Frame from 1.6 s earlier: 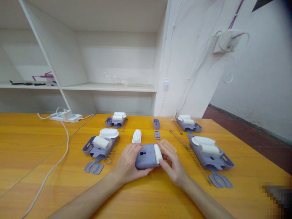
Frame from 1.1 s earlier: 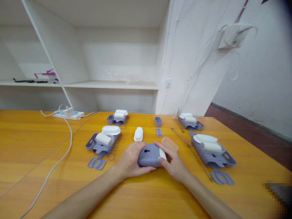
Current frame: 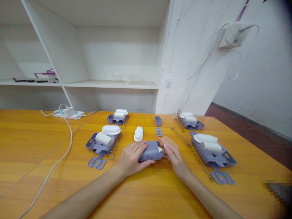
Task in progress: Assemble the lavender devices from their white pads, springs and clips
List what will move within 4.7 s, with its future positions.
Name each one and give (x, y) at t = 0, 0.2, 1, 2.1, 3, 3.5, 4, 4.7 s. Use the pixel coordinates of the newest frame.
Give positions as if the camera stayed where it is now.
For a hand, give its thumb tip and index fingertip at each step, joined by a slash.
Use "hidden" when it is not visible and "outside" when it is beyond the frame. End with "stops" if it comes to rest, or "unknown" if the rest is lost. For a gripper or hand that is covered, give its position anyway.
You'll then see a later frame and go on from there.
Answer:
lavender device housing: (148, 151) (149, 151) (145, 146) (145, 147) (146, 148) (146, 149) (146, 149) (144, 146)
white roller: (161, 150) (162, 150) (158, 146) (158, 148) (159, 149) (159, 150) (159, 151) (157, 144)
left hand: (152, 162)/(149, 146) (152, 162)/(151, 149) (149, 154)/(145, 137) (146, 153)/(146, 140) (149, 157)/(146, 140) (149, 158)/(147, 141) (149, 157)/(148, 141) (150, 156)/(144, 138)
right hand: (166, 145)/(159, 138) (164, 145)/(158, 139) (159, 151)/(157, 138) (158, 152)/(158, 138) (155, 159)/(158, 139) (155, 160)/(156, 140) (154, 161)/(156, 141) (162, 152)/(158, 149)

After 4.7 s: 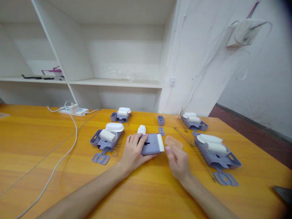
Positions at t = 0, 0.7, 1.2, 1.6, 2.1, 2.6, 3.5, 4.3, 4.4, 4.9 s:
lavender device housing: (148, 144) (146, 142) (143, 139) (149, 145) (150, 147) (151, 149) (153, 145) stops
white roller: (161, 143) (156, 137) (153, 134) (161, 144) (163, 147) (163, 151) (166, 142) stops
clear plastic cap: (174, 142) (171, 143) (160, 151) (165, 151) (164, 148) (165, 146) (167, 144) stops
left hand: (153, 154)/(147, 136) (152, 151)/(144, 134) (150, 147)/(140, 130) (155, 159)/(149, 137) (156, 160)/(150, 138) (155, 163)/(152, 140) (155, 157)/(153, 140) (152, 154)/(153, 140) (152, 153)/(153, 140) (152, 151)/(149, 136)
right hand: (165, 151)/(161, 148) (170, 147)/(173, 134) (161, 155)/(164, 137) (168, 144)/(173, 135) (169, 144)/(167, 151) unknown

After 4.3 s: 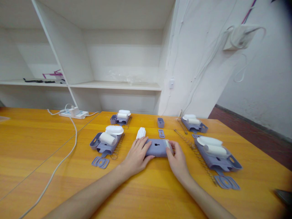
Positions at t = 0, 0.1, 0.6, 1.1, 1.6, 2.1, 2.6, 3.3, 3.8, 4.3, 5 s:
white oval brush pad: (141, 133) (141, 133) (141, 133) (141, 132) (142, 133) (139, 133) (152, 139) (153, 141) stops
left hand: (152, 157)/(153, 143) (152, 156)/(153, 142) (152, 154)/(149, 139) (146, 144)/(142, 135) (137, 139)/(137, 138) (137, 137)/(135, 140) (145, 143)/(149, 139) (146, 144)/(147, 139) (150, 150)/(146, 139) (152, 151)/(145, 139) (150, 152)/(148, 141)
right hand: (167, 146)/(168, 143) (167, 147)/(167, 143) (166, 148)/(164, 144) (164, 150)/(162, 145) (163, 151)/(162, 146) (163, 151)/(162, 147) (163, 151)/(164, 140) (161, 154)/(159, 141) (162, 153)/(163, 140) (162, 153)/(162, 144) (164, 152)/(163, 145)

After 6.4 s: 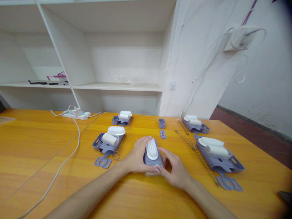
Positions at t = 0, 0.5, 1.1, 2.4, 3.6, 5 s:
white roller: (153, 172) (152, 171) (152, 170) (152, 169) (160, 161) (164, 149)
clear plastic cap: (153, 173) (153, 172) (153, 171) (152, 170) (160, 161) (165, 149)
left hand: (157, 174)/(153, 139) (153, 158)/(151, 139) (152, 155)/(150, 139) (152, 156)/(147, 143) (155, 158)/(152, 147) (154, 162)/(149, 141)
right hand: (159, 166)/(157, 150) (155, 176)/(156, 148) (154, 176)/(155, 148) (153, 175)/(153, 150) (158, 168)/(160, 143) (165, 152)/(164, 142)

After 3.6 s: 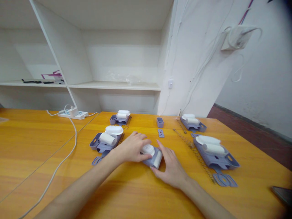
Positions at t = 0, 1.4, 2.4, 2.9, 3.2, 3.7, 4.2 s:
white roller: (157, 159) (162, 147) (163, 148) hidden hidden hidden hidden
clear plastic cap: (158, 160) (163, 148) (164, 148) (165, 146) stops
left hand: (152, 157)/(150, 146) (152, 161)/(147, 140) (151, 163)/(146, 140) (152, 165)/(147, 140) (152, 164)/(144, 139) (152, 161)/(144, 138) (152, 160)/(144, 139)
right hand: (155, 166)/(158, 142) (163, 151)/(162, 141) (162, 150)/(161, 140) (164, 147)/(163, 138) (165, 147)/(163, 138) (168, 145)/(165, 139) (168, 144)/(165, 140)

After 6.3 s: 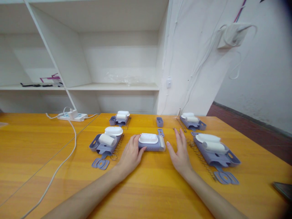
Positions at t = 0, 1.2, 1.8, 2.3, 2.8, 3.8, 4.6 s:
white roller: (162, 142) (162, 142) (162, 142) (162, 142) (162, 142) (162, 142) (157, 136)
clear plastic cap: (162, 143) (163, 143) (163, 143) (162, 143) (162, 143) (162, 143) (158, 137)
long metal spring: (184, 139) (184, 139) (184, 139) (184, 139) (180, 135) (174, 131) (173, 130)
right hand: (170, 142)/(175, 130) (170, 141)/(170, 138) (171, 140)/(174, 135) (174, 139)/(176, 133) (173, 142)/(174, 137) (171, 143)/(173, 136) (171, 144)/(167, 136)

